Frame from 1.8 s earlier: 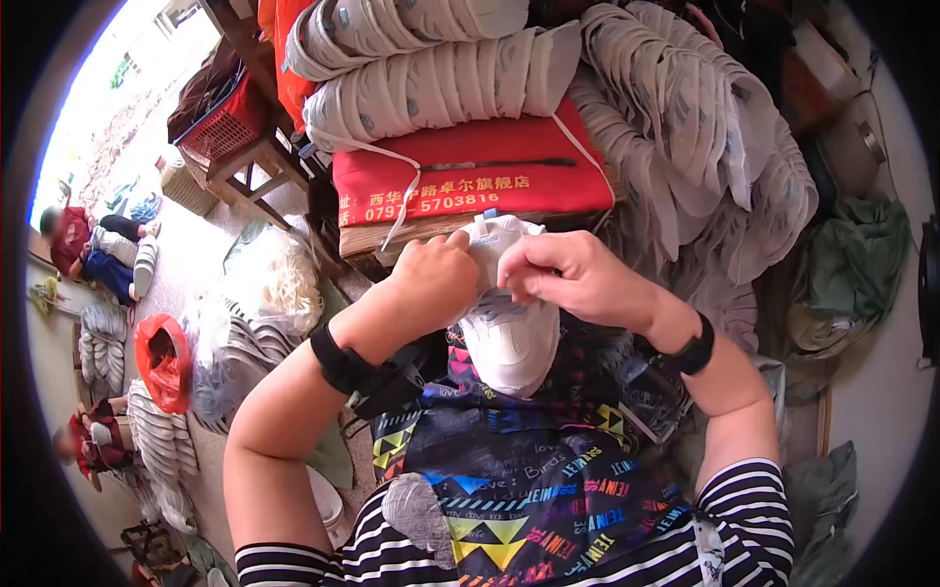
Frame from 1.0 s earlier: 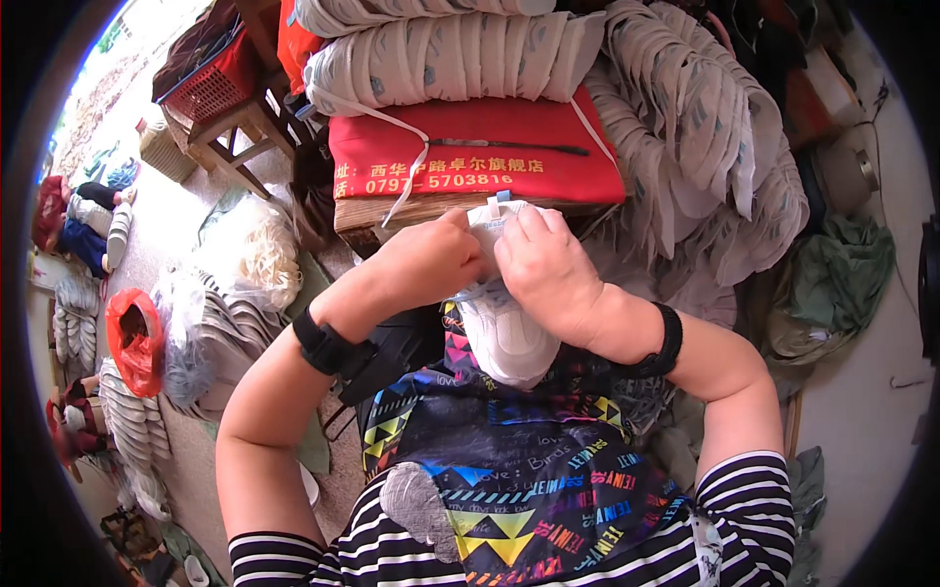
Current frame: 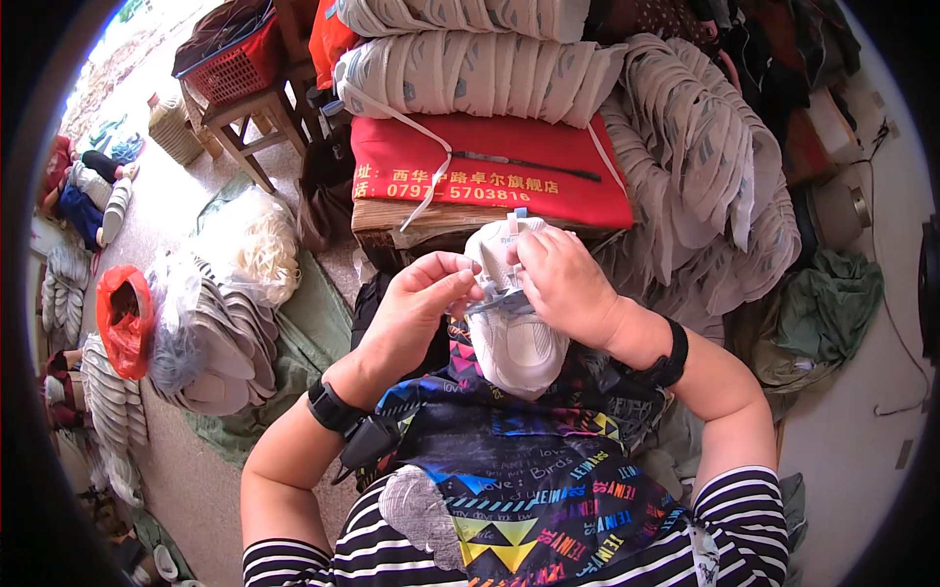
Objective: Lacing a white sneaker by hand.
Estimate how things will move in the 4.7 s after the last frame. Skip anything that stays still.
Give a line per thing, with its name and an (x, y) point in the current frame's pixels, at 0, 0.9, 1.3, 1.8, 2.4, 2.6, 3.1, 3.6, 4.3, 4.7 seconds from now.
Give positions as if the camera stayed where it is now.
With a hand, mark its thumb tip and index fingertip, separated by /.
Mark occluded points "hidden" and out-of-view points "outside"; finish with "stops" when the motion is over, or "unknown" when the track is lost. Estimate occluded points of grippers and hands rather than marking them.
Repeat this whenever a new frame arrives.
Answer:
white sneaker upper with blue trim: (517, 311) (516, 315) (524, 318) (537, 319) (528, 310) (527, 311) (525, 313) (524, 313) (524, 310) (517, 308)
light blue shoelace: (504, 302) (504, 299) (519, 298) (524, 275) (512, 271) (511, 272) (516, 274) (520, 285) (531, 285) (532, 281)
left hand: (467, 269)/(475, 269) (472, 292)/(471, 286) (489, 281)/(482, 270) (504, 269)/(497, 259) (496, 275)/(492, 269) (506, 279)/(501, 274) (502, 283)/(500, 275) (487, 284)/(485, 269) (464, 319)/(465, 320) (502, 304)/(499, 294)
right hand: (527, 275)/(522, 257) (516, 270)/(512, 261) (491, 233)/(487, 225) (535, 220)/(522, 179) (555, 266)/(561, 256) (554, 281)/(559, 273) (539, 280)/(552, 267) (551, 274)/(564, 266) (727, 195)/(735, 211) (840, 259)/(838, 259)

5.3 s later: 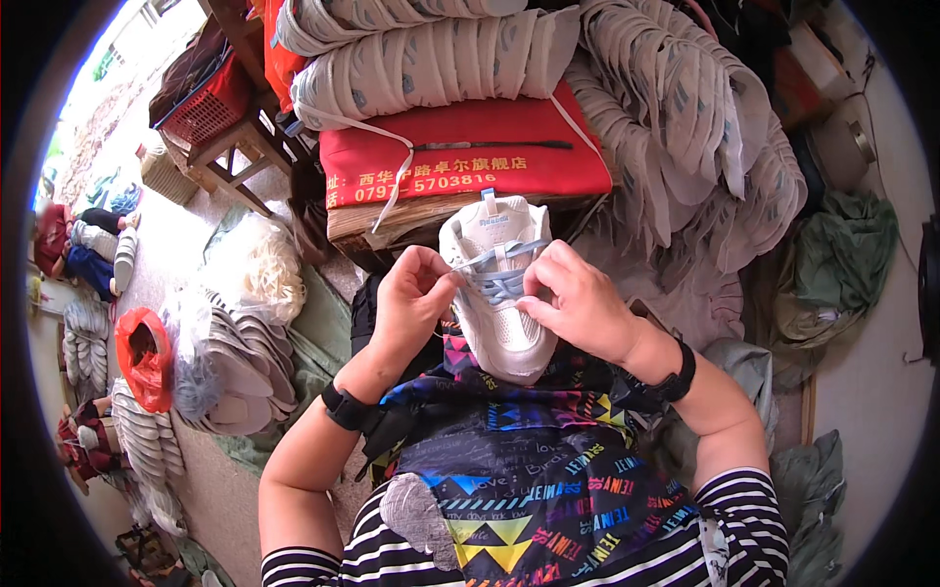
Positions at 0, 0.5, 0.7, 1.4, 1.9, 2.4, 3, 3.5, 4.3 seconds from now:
left hand: (457, 279)/(448, 276) (336, 240)/(332, 234) (258, 247)/(252, 242) (466, 274)/(466, 248) (470, 265)/(469, 249) (428, 250)/(426, 266) (425, 279)/(424, 294) (320, 316)/(323, 321) (349, 294)/(346, 279)
right hand: (525, 301)/(541, 291) (563, 240)/(563, 242) (560, 241)/(558, 243) (526, 243)/(530, 232) (517, 251)/(516, 246) (515, 243)/(518, 221) (555, 238)/(548, 234) (613, 256)/(609, 258) (618, 255)/(612, 247)

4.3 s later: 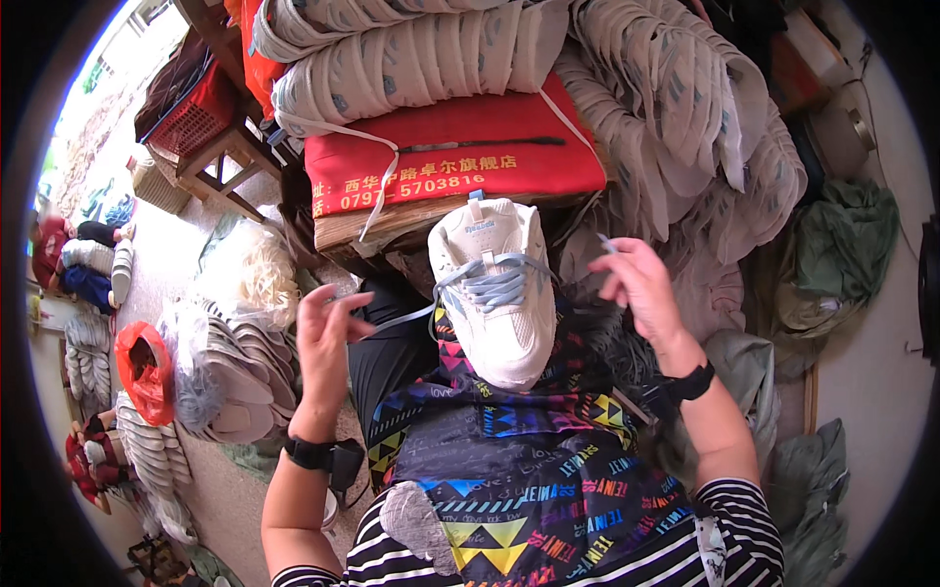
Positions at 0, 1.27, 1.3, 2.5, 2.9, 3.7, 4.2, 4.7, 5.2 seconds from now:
white sneaker upper with blue trim: (493, 293) (496, 295) (496, 294) (496, 315) (498, 325) (494, 297) stops
left hand: (340, 303)/(337, 287) (449, 277)/(441, 268) (447, 273)/(442, 260) (473, 179)/(479, 186) (502, 220)/(522, 224) (289, 220)/(304, 206) (248, 241)/(258, 229) (429, 260)/(439, 266) (442, 272)/(444, 285)
right hand: (615, 253)/(609, 244) (541, 259)/(542, 247) (541, 253)/(540, 240) (504, 243)/(496, 257) (596, 104)/(550, 128) (681, 133)/(673, 117) (690, 153)/(685, 143) (542, 245)/(547, 252) (539, 251)/(542, 243)

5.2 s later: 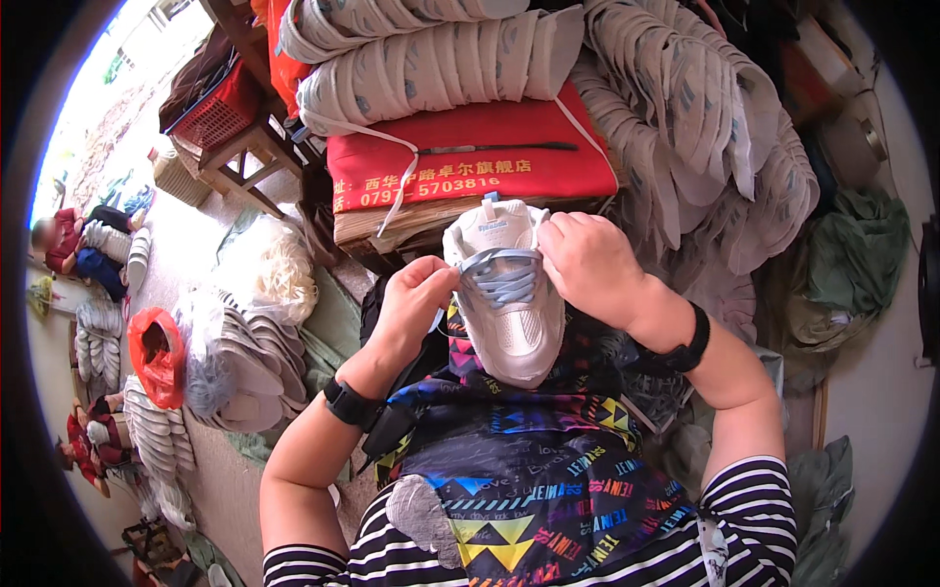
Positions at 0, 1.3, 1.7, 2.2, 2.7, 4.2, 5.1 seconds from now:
left hand: (455, 270)/(457, 283) (525, 227)/(533, 232) (466, 183)/(480, 177) (390, 243)/(396, 225) (442, 263)/(445, 222) (460, 255)/(452, 244) (447, 292)/(436, 285)
right hand: (550, 253)/(552, 245) (526, 171)/(527, 181) (496, 206)/(486, 199) (567, 217)/(566, 218) (549, 234)/(557, 234) (535, 242)/(546, 231) (558, 240)/(564, 264)

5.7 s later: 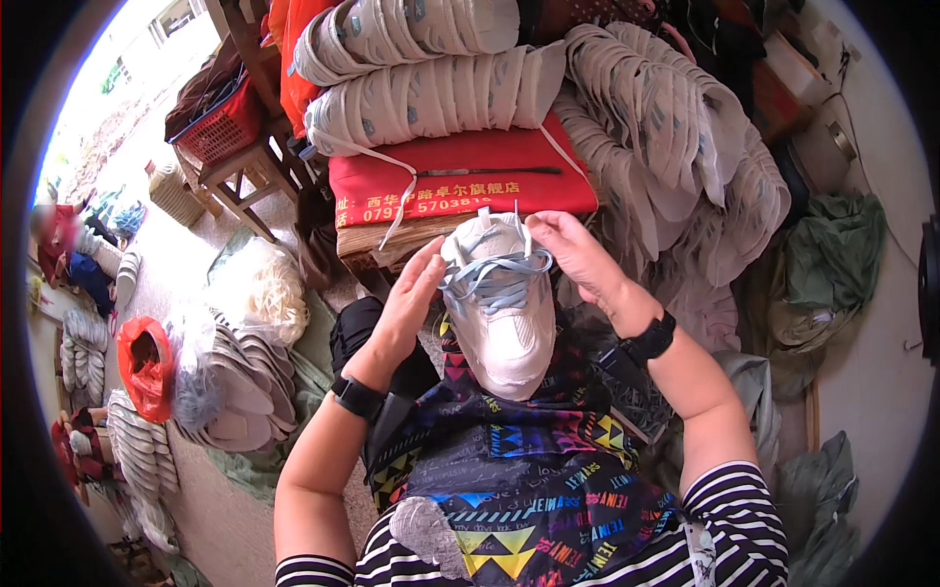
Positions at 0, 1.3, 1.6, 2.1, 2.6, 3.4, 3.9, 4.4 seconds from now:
white sneaker upper with blue trim: (499, 305) (595, 34) (577, 10) (518, 8) (509, 19) stops
left hand: (437, 262)/(442, 245) (380, 355)/(382, 341) (383, 371)/(388, 362) (377, 373)/(382, 367) (383, 366)/(386, 365) (371, 344)/(370, 344) (361, 343)/(360, 342) (360, 342)/(360, 341)
right hand: (533, 219)/(527, 221) (579, 57)/(575, 40) (515, 25)/(528, 18) (481, 21)/(474, 21) (561, 36)/(552, 36) (688, 362)/(683, 364) (665, 385)/(661, 393) (703, 456)/(696, 466)

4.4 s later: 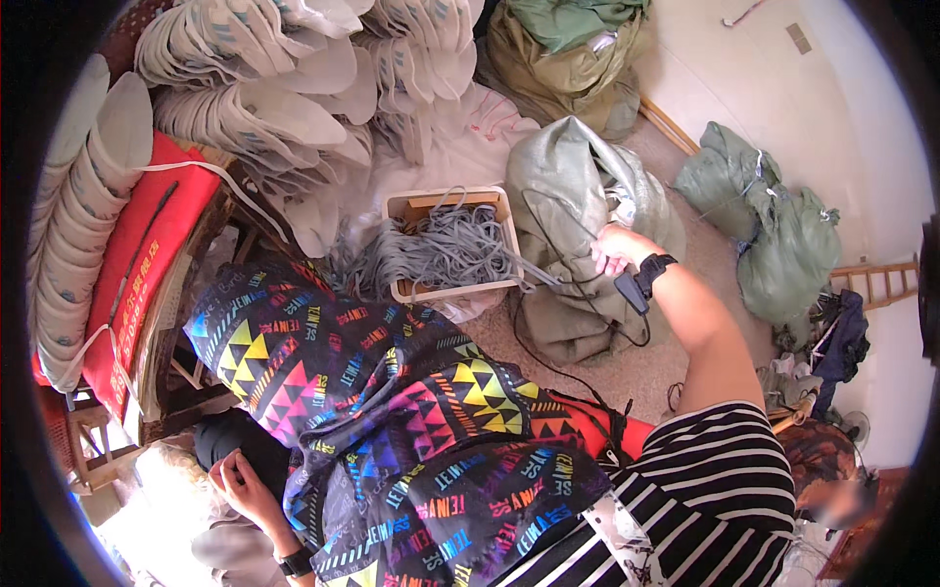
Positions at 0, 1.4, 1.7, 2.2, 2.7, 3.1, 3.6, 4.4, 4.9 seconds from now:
white sneaker upper with blue stripes: hidden hidden hidden hidden hidden outside outside (336, 570) (282, 578)
white sneaker upper with blue stripes: hidden hidden hidden hidden hidden outside outside (299, 564) (226, 544)
left hand: (236, 458)/(237, 456) (237, 459)/(237, 457) (237, 461)/(235, 459) (238, 451)/(238, 451) (256, 507)/(253, 503) (383, 537)/(382, 537) (411, 569)/(434, 574) outside/(320, 573) (209, 530)/(162, 493)
right hand: (590, 244)/(594, 256) (530, 266)/(533, 268) (569, 307)/(564, 309) (602, 395)/(602, 387) (458, 300)/(457, 292) (279, 323)/(276, 323) (268, 293)/(265, 289) (230, 426)/(242, 421) (185, 466)/(200, 460)

